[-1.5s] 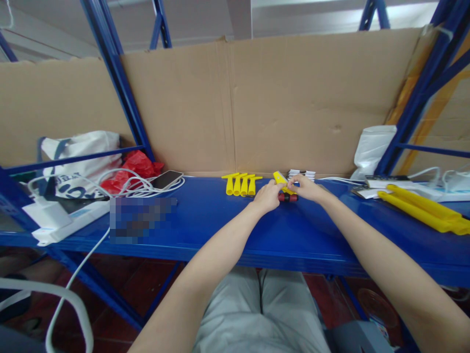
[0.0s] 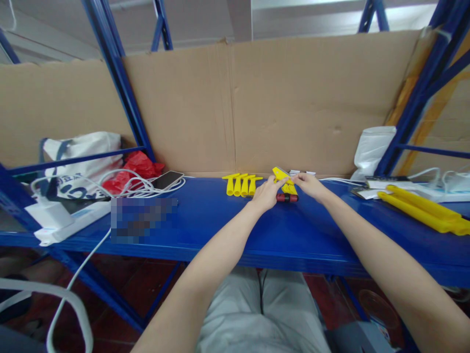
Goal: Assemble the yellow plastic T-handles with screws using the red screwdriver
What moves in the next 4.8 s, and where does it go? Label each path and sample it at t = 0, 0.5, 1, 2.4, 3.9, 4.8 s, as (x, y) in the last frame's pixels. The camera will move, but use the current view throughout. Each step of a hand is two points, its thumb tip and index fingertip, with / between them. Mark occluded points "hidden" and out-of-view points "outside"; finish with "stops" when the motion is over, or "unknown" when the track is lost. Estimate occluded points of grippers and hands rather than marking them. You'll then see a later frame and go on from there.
yellow plastic T-handle: (279, 178) (277, 175) (269, 177) (272, 200) (273, 201) (268, 197)
left hand: (274, 192)/(287, 179) (274, 188)/(286, 172) (269, 186)/(277, 166) (283, 194)/(282, 177) (285, 195)/(286, 177) (272, 187)/(266, 175)
right hand: (291, 178)/(291, 183) (297, 170)/(295, 173) (319, 190)/(314, 187) (303, 179)/(301, 181) (287, 178)/(286, 174) (288, 199)/(291, 201)

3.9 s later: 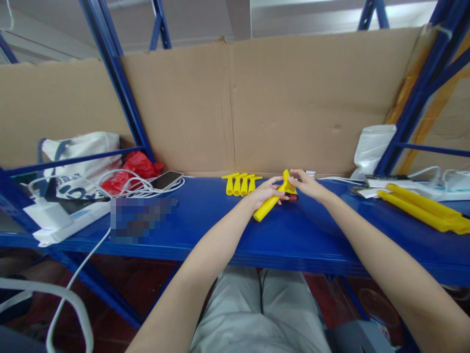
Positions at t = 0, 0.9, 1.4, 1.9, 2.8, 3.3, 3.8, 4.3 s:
red and black screwdriver: (289, 197) (281, 197) (282, 197) (289, 185) (305, 165) stops
left hand: (284, 195)/(286, 176) (272, 187)/(266, 174) (271, 186)/(266, 174) (271, 186)/(265, 173) (272, 190)/(270, 179) stops
right hand: (287, 177)/(286, 174) (287, 198)/(290, 200) (291, 202)/(293, 200) (297, 179)/(302, 182) (320, 152)/(325, 162) stops

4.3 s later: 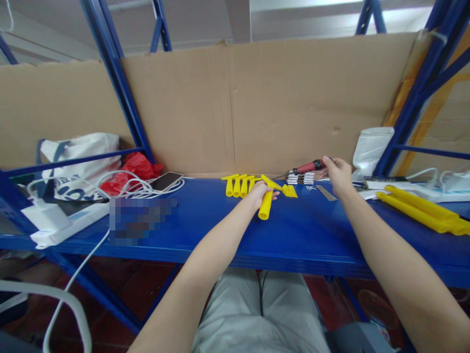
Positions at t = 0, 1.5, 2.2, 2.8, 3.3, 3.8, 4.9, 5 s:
left hand: (272, 190)/(271, 180) (272, 189)/(271, 179) (269, 192)/(266, 179) (266, 189)/(262, 177) stops

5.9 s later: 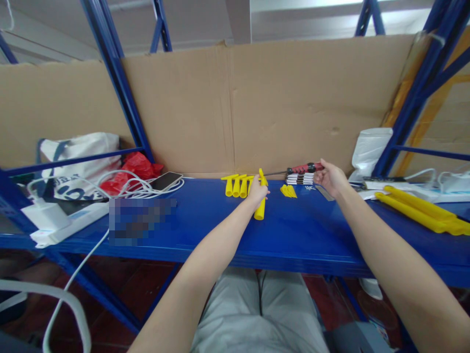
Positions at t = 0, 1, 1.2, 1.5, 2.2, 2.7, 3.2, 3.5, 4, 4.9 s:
red and black screwdriver: (301, 170) (301, 168) (300, 166) (300, 166) (300, 165) (300, 167) (300, 171) (300, 172) (303, 172) (298, 184)
right hand: (319, 157)/(321, 166) (322, 154)/(320, 163) (322, 154)/(321, 163) (321, 153)/(324, 164) (324, 153)/(321, 163) (320, 153)/(324, 166) (316, 156)/(321, 169) (317, 157)/(318, 169) (319, 165)/(317, 170) (312, 175)/(309, 179)

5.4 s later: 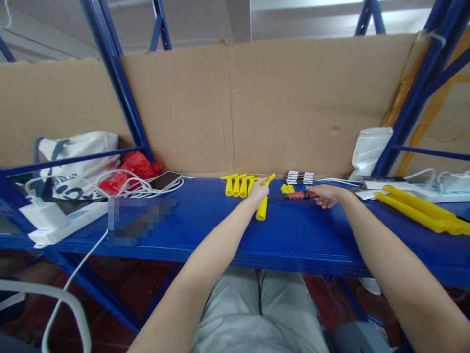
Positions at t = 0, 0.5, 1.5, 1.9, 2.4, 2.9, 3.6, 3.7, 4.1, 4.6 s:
red and black screwdriver: (297, 195) (296, 199) (305, 201) stops
black and white card sleeve: hidden hidden hidden hidden hidden (299, 175) (283, 167) (279, 174) (275, 180) (276, 172)
left hand: (267, 191)/(269, 178) (266, 195)/(268, 183) (270, 196)/(270, 188) (269, 194)/(272, 186) (270, 190)/(274, 183) (270, 191)/(274, 184) (273, 174)/(265, 166) (272, 174)/(268, 169) (264, 178)/(265, 176) (264, 183)/(259, 173)
right hand: (307, 190)/(314, 197) (308, 194)/(312, 195) (300, 205)/(301, 202) (301, 187)/(302, 190) (305, 179)/(305, 169) (308, 177)/(305, 177) (293, 171)/(294, 173) (291, 174)/(289, 175) (287, 180)/(282, 180) (287, 174)/(288, 169)

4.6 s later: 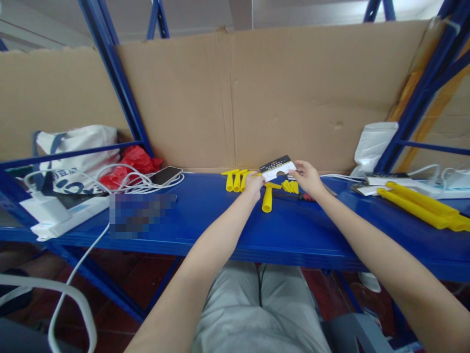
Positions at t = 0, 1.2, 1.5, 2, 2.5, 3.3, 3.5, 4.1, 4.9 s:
yellow plastic T-handle: (268, 197) (264, 195) (256, 186) (248, 180) (261, 180) (286, 196) (288, 196) (295, 193) (294, 193)
black and white card sleeve: (278, 168) (283, 164) (281, 165) (277, 170) (268, 173) (275, 168) (276, 167) (279, 166) (275, 172)
left hand: (265, 178)/(260, 168) (271, 188)/(268, 182) (257, 173)/(257, 172) (241, 168)/(241, 168) (251, 171)/(252, 169) (264, 170)/(270, 170) (263, 169)/(270, 167) (270, 170)/(272, 171) (270, 178)/(264, 163)
right hand: (289, 170)/(289, 164) (294, 166)/(291, 168) (292, 164)/(291, 167) (292, 166)/(290, 167) (283, 171)/(280, 172) (287, 167)/(286, 169) (287, 166)/(287, 169) (290, 165)/(292, 169) (287, 174)/(290, 171)

